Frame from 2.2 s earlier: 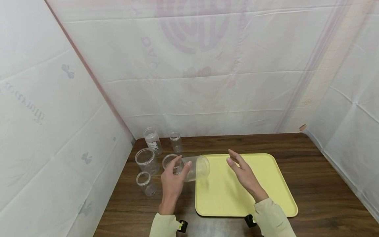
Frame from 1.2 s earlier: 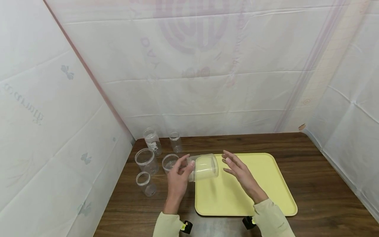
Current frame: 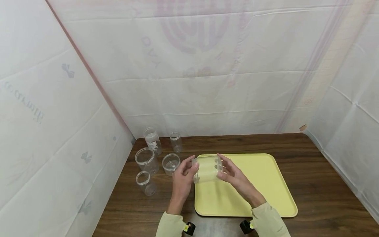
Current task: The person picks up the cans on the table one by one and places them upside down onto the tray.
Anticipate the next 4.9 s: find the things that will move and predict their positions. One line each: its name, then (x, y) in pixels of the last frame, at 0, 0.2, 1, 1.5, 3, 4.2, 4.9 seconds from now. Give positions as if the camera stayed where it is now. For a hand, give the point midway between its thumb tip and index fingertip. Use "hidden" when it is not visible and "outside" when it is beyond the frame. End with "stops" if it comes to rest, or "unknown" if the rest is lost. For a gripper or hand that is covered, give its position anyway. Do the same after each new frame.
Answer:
wide clear plastic can: (208, 169) (208, 169) (208, 169) (210, 169) (214, 167) (223, 165) (228, 165)
left hand: (192, 161) (192, 161) (193, 161) (195, 161) (191, 160) (184, 161) (179, 163)
right hand: (213, 164) (213, 164) (214, 164) (215, 164) (220, 162) (228, 161) (229, 161)

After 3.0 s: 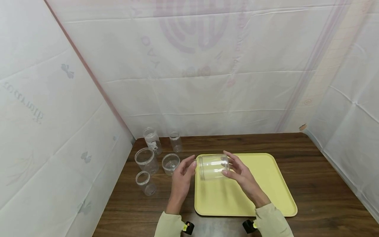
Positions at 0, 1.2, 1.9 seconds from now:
wide clear plastic can: (214, 167) (222, 165) (227, 165)
left hand: (190, 160) (184, 161) (179, 162)
right hand: (220, 162) (228, 160) (228, 161)

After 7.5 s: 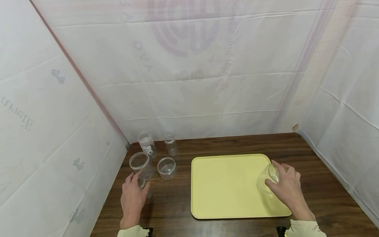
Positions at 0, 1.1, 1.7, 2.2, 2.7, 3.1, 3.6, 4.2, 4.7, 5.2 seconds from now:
wide clear plastic can: (271, 180) (274, 183) (275, 184) stops
right hand: (266, 172) (267, 174) (266, 175) (267, 177) (266, 178) (266, 179) (265, 178) (263, 172) (264, 169) (264, 167)

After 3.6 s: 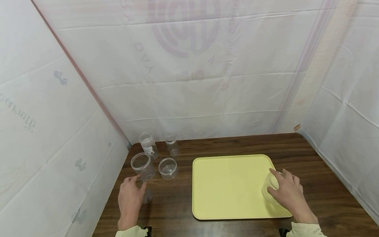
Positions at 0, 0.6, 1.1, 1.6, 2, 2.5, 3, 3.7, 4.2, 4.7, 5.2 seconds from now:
slim clear plastic can: (143, 189) (144, 188) (147, 187) (150, 184) (152, 182) (155, 181) (159, 178) (163, 177) (166, 176) (169, 176) (172, 175)
left hand: (136, 181) (136, 180) (135, 178) (136, 177) (137, 176) (138, 174) (140, 173) (142, 172) (146, 173) (148, 172) (150, 172)
right hand: (266, 179) (264, 173) (265, 170) (265, 167) (264, 167) (263, 167) (260, 166) (255, 166) (251, 167) (248, 167) (243, 168)

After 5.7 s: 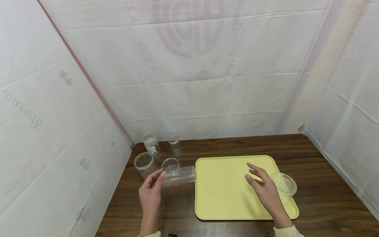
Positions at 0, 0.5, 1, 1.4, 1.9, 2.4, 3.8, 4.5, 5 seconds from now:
slim clear plastic can: (179, 176) (183, 175) (187, 176) (190, 178) (193, 179) (196, 180) (203, 181) stops
left hand: (158, 172) (161, 171) (165, 172) (167, 173) (171, 174) (175, 175) (182, 175) stops
right hand: (242, 170) (240, 170) (238, 170) (236, 171) (232, 172) (229, 173) (222, 175) (218, 176) (217, 177)

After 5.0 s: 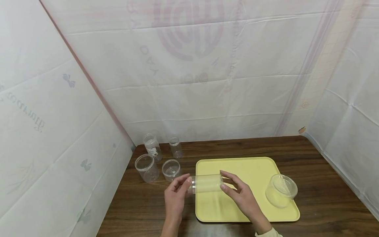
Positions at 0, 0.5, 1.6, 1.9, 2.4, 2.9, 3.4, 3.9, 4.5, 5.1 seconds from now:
slim clear plastic can: (206, 184) (206, 184) (208, 184) (208, 184) (208, 183) (212, 181) (218, 177) (222, 175) (227, 174) (231, 171)
left hand: (185, 177) (186, 177) (187, 177) (187, 177) (187, 176) (184, 175) (182, 174) (179, 172) (175, 171) (172, 171)
right hand: (217, 179) (215, 179) (216, 180) (216, 179) (217, 179) (221, 176) (226, 172) (229, 170) (232, 167) (235, 163)

